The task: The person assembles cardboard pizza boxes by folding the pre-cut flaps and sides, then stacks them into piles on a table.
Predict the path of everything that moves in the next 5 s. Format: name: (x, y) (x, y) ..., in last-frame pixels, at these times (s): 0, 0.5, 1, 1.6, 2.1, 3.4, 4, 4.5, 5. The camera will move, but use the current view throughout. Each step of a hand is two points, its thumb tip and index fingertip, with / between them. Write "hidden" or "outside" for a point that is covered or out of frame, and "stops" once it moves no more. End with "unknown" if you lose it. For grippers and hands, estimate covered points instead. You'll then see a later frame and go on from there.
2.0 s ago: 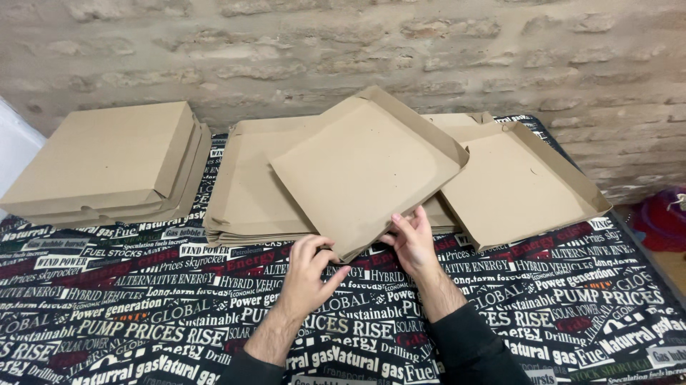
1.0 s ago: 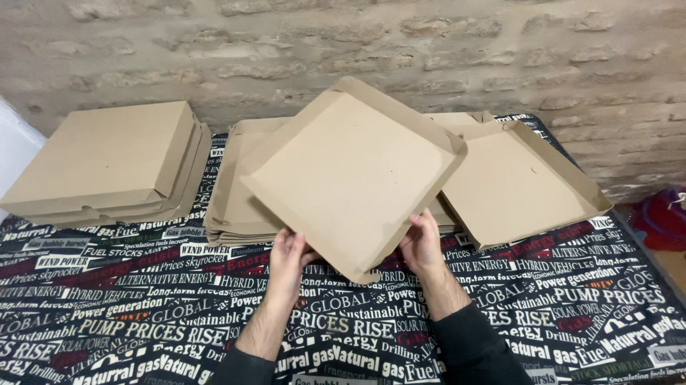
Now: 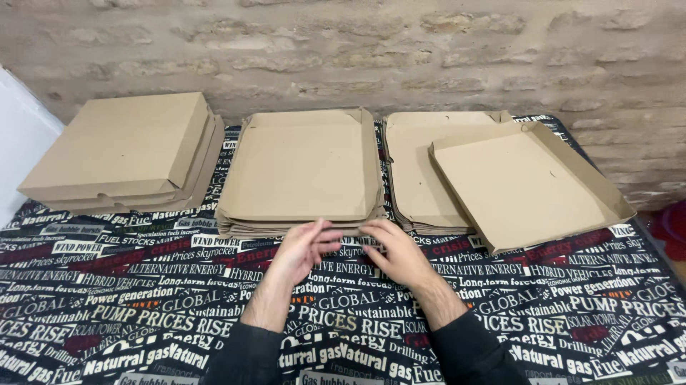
brown cardboard pizza box lid: (527, 186) (527, 186) (521, 176) (362, 186) (357, 162) (399, 169) (385, 190) (381, 213) (375, 175)
left hand: (318, 215)/(328, 228) (332, 235)/(333, 229) (334, 240)/(336, 234) (290, 217)/(293, 219) (291, 218)/(294, 210) (346, 247)/(344, 243) (269, 211)/(289, 212) (290, 216)/(291, 220) (307, 220)/(304, 214)
right hand: (365, 248)/(359, 230) (437, 215)/(441, 204) (471, 210)/(467, 207) (411, 225)/(410, 225) (380, 229)/(383, 215) (417, 209)/(422, 207) (461, 192)/(455, 193) (487, 197)/(451, 193) (414, 214)/(414, 204)

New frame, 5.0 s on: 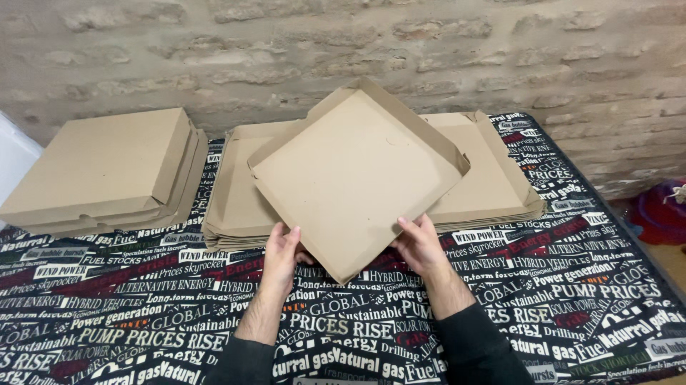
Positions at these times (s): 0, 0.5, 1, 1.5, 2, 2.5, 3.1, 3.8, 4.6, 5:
brown cardboard pizza box lid: (358, 179) (378, 177) (377, 178) (371, 197) (363, 204) (357, 180) (368, 171) (366, 168) (438, 164) (449, 170)
left hand: (296, 228)/(292, 222) (352, 264)/(341, 258) (352, 266)/(349, 262) (239, 222)/(273, 222) (281, 229)/(286, 221) (308, 235)/(279, 218) (351, 263)/(346, 256) (348, 262)/(351, 257) (342, 259)/(342, 244) (343, 260)/(344, 245)
right hand: (400, 215)/(400, 205) (407, 209)/(409, 203) (407, 210)/(411, 203) (456, 182)/(437, 186) (490, 191)/(438, 180) (395, 218)/(395, 205) (397, 215)/(400, 202) (396, 216)/(402, 202) (455, 206)/(465, 204) (475, 208)/(495, 211)

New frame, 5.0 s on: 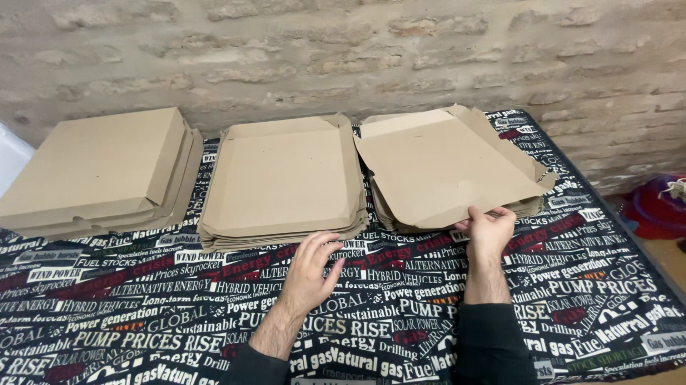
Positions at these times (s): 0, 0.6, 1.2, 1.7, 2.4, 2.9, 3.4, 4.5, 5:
brown cardboard pizza box lid: (92, 164) (92, 164) (92, 164) (92, 164) (93, 162) (92, 162) (94, 172) (337, 188) (347, 182)
left hand: (343, 259)/(344, 245) (344, 260)/(346, 249) (347, 263)/(347, 255) (303, 232)/(297, 226) (149, 190)/(147, 207) (135, 201)/(136, 207) (124, 204)/(122, 216) (255, 228)/(258, 230) (263, 233)/(258, 228)
right hand: (473, 205)/(493, 208) (453, 211)/(460, 222) (439, 216)/(451, 226) (391, 226)/(399, 230) (390, 229)/(401, 238) (387, 228)/(395, 238) (390, 234)/(395, 237) (412, 215)/(422, 205) (419, 207)/(425, 191)

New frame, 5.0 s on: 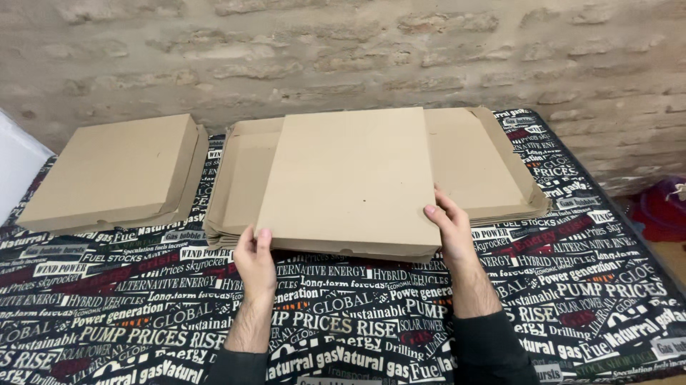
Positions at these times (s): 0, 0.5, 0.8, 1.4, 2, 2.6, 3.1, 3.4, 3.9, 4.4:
brown cardboard pizza box lid: (352, 180) (415, 121) (552, 74) (510, 177) (521, 176) stops
brown cardboard pizza box base: (348, 255) (356, 242) (358, 201) (359, 194) (371, 181) (383, 178) (378, 174) (356, 172) (357, 207) (387, 166)
left hand: (267, 230)/(261, 225) (287, 257)/(285, 215) (350, 278)/(343, 246) (338, 256)/(335, 254) (346, 253)/(332, 230) (339, 267)/(313, 232) (321, 267)/(296, 213) (287, 230)/(271, 218) (257, 224)/(262, 214) (349, 262)/(334, 240)
right hand: (423, 206)/(430, 190) (500, 191)/(539, 150) (499, 172)/(552, 133) (469, 185)/(447, 194) (408, 201)/(415, 197) (432, 204)/(430, 201) (422, 208)/(423, 202) (390, 232)/(391, 205) (433, 195)/(420, 202) (409, 210)/(412, 203)

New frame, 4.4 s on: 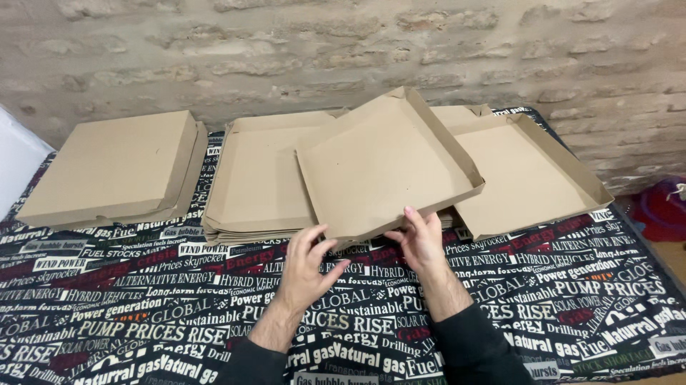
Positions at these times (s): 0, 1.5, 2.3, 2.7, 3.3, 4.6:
brown cardboard pizza box base: (386, 166) (349, 187) (377, 175) (374, 176) (373, 174) (284, 174)
left hand: (347, 261)/(332, 239) (268, 234)/(268, 223) (341, 271)/(325, 252) (361, 278)/(360, 267) (351, 275)/(351, 271) (234, 223)/(219, 216)
right hand: (407, 210)/(411, 203) (474, 194)/(423, 180) (424, 204)/(426, 201) (408, 211)/(415, 199) (417, 212)/(421, 200) (319, 219)/(310, 228)

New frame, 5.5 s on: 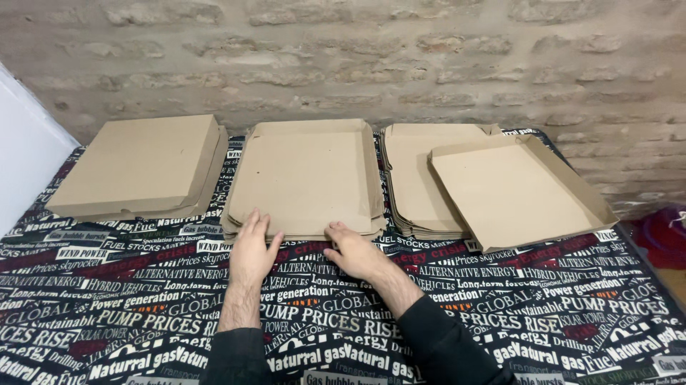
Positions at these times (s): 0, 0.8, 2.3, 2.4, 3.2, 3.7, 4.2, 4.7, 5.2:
brown cardboard pizza box lid: (519, 192) (519, 192) (405, 226) (404, 221) (392, 170) (390, 176) (374, 200) (375, 226) (362, 190)
left hand: (283, 233)/(268, 218) (268, 232)/(237, 221) (310, 236)/(320, 239) (314, 238)/(317, 242) (331, 250)/(313, 226) (343, 260)/(339, 259) (275, 229)/(291, 228) (285, 236)/(285, 233) (304, 247)/(297, 226)
right hand: (325, 251)/(326, 229) (357, 253)/(368, 221) (437, 289)/(431, 293) (443, 283)/(435, 285) (402, 228)/(406, 218) (401, 225)/(406, 217) (446, 209)/(433, 205) (491, 201)/(444, 203) (445, 215)/(442, 216)

